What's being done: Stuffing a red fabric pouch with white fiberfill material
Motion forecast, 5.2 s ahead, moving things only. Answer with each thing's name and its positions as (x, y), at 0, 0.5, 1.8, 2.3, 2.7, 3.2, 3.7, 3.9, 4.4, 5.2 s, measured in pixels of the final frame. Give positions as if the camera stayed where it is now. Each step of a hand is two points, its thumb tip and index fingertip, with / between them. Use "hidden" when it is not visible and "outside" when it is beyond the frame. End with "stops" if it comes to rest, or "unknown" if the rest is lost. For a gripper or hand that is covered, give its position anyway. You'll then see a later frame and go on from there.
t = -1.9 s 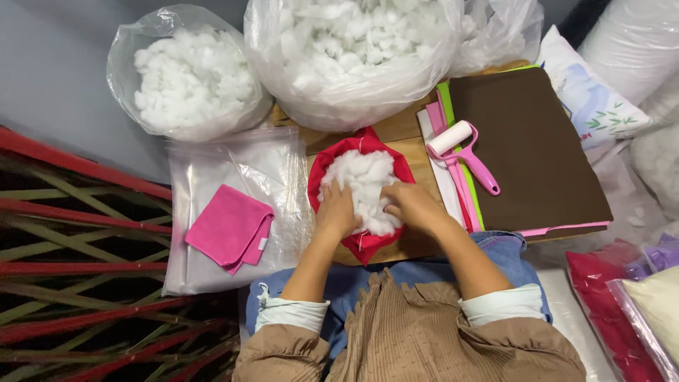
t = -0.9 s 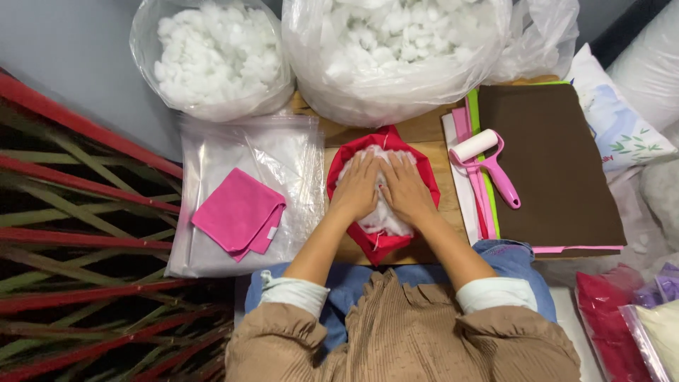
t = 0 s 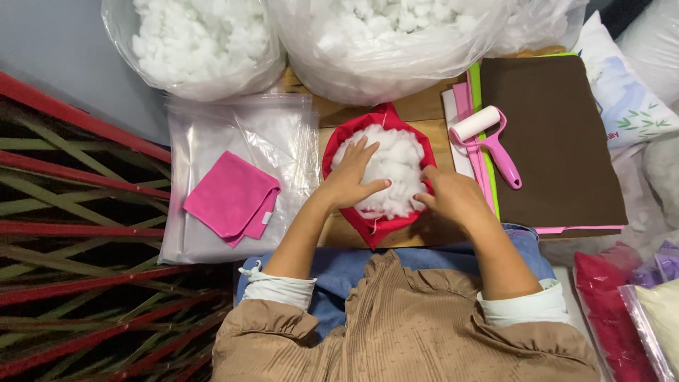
small tuft of white fiberfill: hidden hidden hidden hidden hidden hidden hidden outside (406, 92) hidden
left hand: (386, 189)/(375, 148) (383, 197)/(369, 155) (377, 185)/(369, 147) (373, 185)/(372, 151) (375, 199)/(370, 156) (387, 172)/(388, 139) (412, 7)/outside outside (381, 96)/(382, 94) (377, 187)/(374, 161)
right hand: (419, 203)/(420, 179) (405, 195)/(404, 192) (389, 184)/(385, 150) (384, 180)/(385, 150) (389, 181)/(391, 149) (395, 160)/(392, 130) (451, 1)/outside outside (411, 100)/(403, 79) (398, 183)/(393, 166)

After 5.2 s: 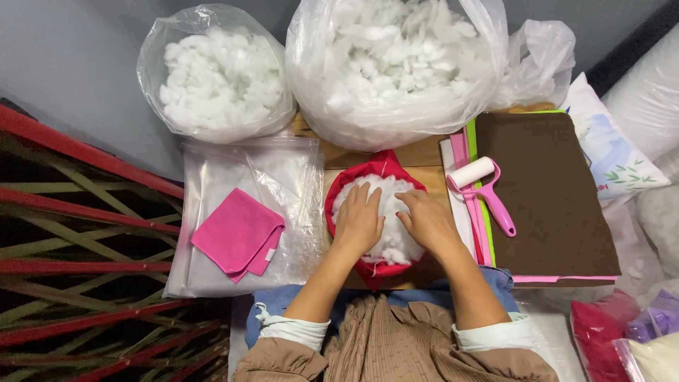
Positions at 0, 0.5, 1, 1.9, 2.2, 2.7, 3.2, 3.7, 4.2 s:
handful of white fiberfill: hidden hidden (446, 2) (388, 188) (393, 184) hidden hidden hidden hidden
left hand: (381, 218)/(378, 192) (400, 170)/(399, 145) (436, 26)/outside (367, 211)/(367, 190) (387, 236)/(382, 193) (370, 233)/(374, 210) (358, 216)/(359, 192) (388, 209)/(387, 183) (386, 227)/(376, 186)
right hand: (401, 215)/(397, 197) (424, 154)/(424, 135) (455, 11)/outside (397, 223)/(392, 206) (411, 201)/(415, 169) (377, 205)/(377, 182) (404, 192)/(401, 177) (381, 225)/(387, 189) (392, 233)/(384, 192)

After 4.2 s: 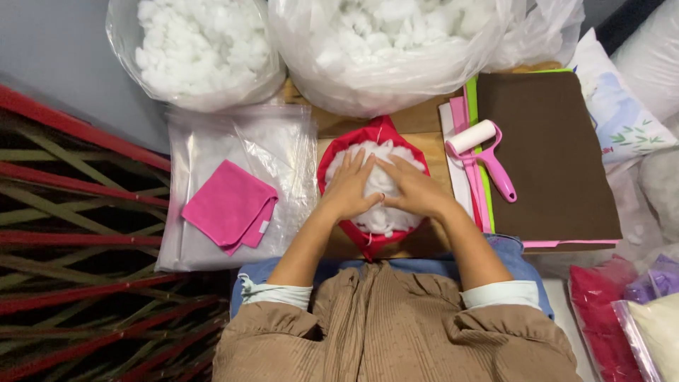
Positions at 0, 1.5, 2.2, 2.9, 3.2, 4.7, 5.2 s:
left hand: (381, 199)/(372, 158) (374, 207)/(365, 165) (370, 198)/(369, 158) (336, 207)/(353, 156) (363, 216)/(365, 167) (363, 218)/(356, 152) (364, 214)/(358, 170)
right hand: (388, 205)/(379, 163) (385, 177)/(374, 154) (385, 193)/(389, 158) (384, 216)/(385, 179) (391, 199)/(377, 179) (384, 202)/(383, 156) (383, 219)/(381, 174)

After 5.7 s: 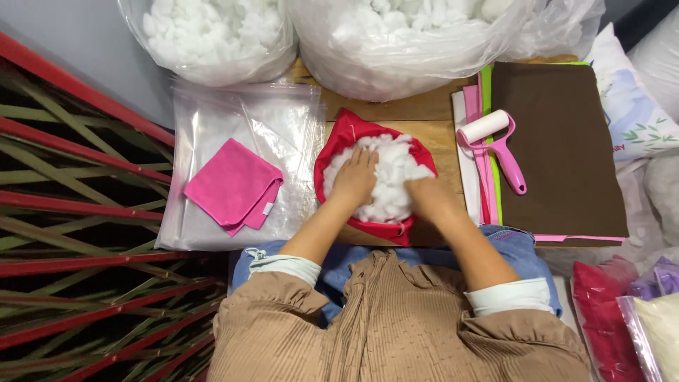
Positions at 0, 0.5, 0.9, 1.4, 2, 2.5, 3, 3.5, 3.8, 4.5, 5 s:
red fabric pouch with white stuffing: (377, 177) (399, 181) (395, 186) (395, 176) (395, 175) (399, 173) (399, 173) (399, 173) (399, 173) (399, 173) (398, 182)
left hand: (370, 202)/(373, 152) (400, 201)/(396, 157) (387, 218)/(393, 157) (378, 207)/(378, 165) (398, 200)/(398, 150) (387, 209)/(392, 152) (410, 189)/(414, 154) (399, 197)/(397, 189) (405, 199)/(396, 151) (407, 193)/(391, 154) (404, 178)/(400, 151)
right hand: (418, 198)/(412, 189) (417, 148)/(417, 138) (401, 173)/(402, 153) (415, 185)/(394, 163) (404, 174)/(415, 142) (403, 199)/(404, 157) (461, 181)/(459, 161) (434, 192)/(432, 180) (418, 194)/(412, 171) (411, 193)/(410, 154) (398, 173)/(409, 148)

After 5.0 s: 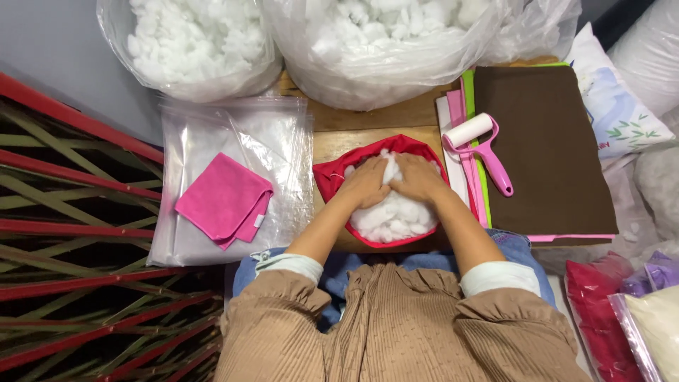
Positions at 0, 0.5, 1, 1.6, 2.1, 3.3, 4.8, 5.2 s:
red fabric pouch with white stuffing: (385, 190) (385, 190) (388, 187) (404, 154) (401, 147) (403, 144) (391, 157) (392, 152)
left hand: (391, 185)/(386, 159) (379, 219)/(380, 171) (340, 174)/(331, 172) (340, 147)/(339, 139) (327, 155)/(323, 142) (324, 148)/(320, 135) (323, 150)/(320, 126) (310, 146)/(321, 119)
right hand: (385, 181)/(395, 155) (395, 214)/(392, 170) (444, 187)/(450, 187) (466, 147)/(464, 132) (481, 150)/(478, 127) (484, 143)/(482, 129) (463, 160)/(466, 115) (465, 155)/(469, 130)

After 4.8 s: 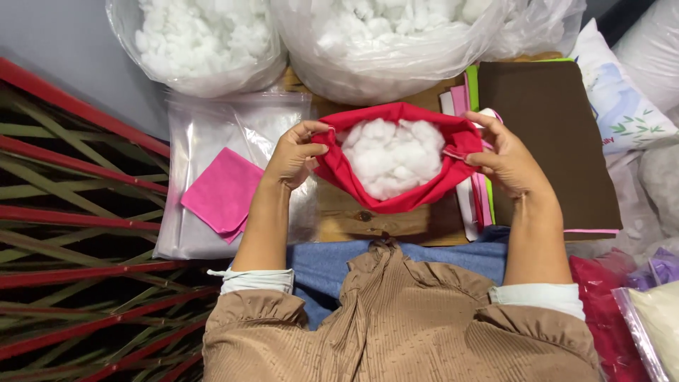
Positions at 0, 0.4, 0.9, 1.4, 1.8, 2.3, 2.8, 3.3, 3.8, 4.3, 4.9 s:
red fabric pouch with white stuffing: (395, 157) (397, 152) (393, 176) (392, 178) (381, 181) (383, 184) (382, 186) (383, 185) (388, 190) (379, 183) (387, 184)
left hand: (327, 149)/(325, 125) (314, 144)/(326, 118) (326, 163)/(333, 146) (363, 166)/(369, 140) (363, 177)/(364, 154) (376, 179)/(377, 157) (383, 207)/(380, 166) (336, 168)/(317, 170) (342, 173)/(341, 175) (376, 176)/(374, 161) (388, 199)/(396, 184)
right hand: (467, 162)/(470, 118) (468, 157)/(473, 132) (450, 162)/(457, 155) (430, 164)/(434, 138) (401, 183)/(404, 153) (388, 184)/(391, 152) (392, 209)/(388, 167) (413, 151)/(412, 128) (430, 179)/(434, 174) (392, 165)/(384, 153) (400, 158)/(385, 146)

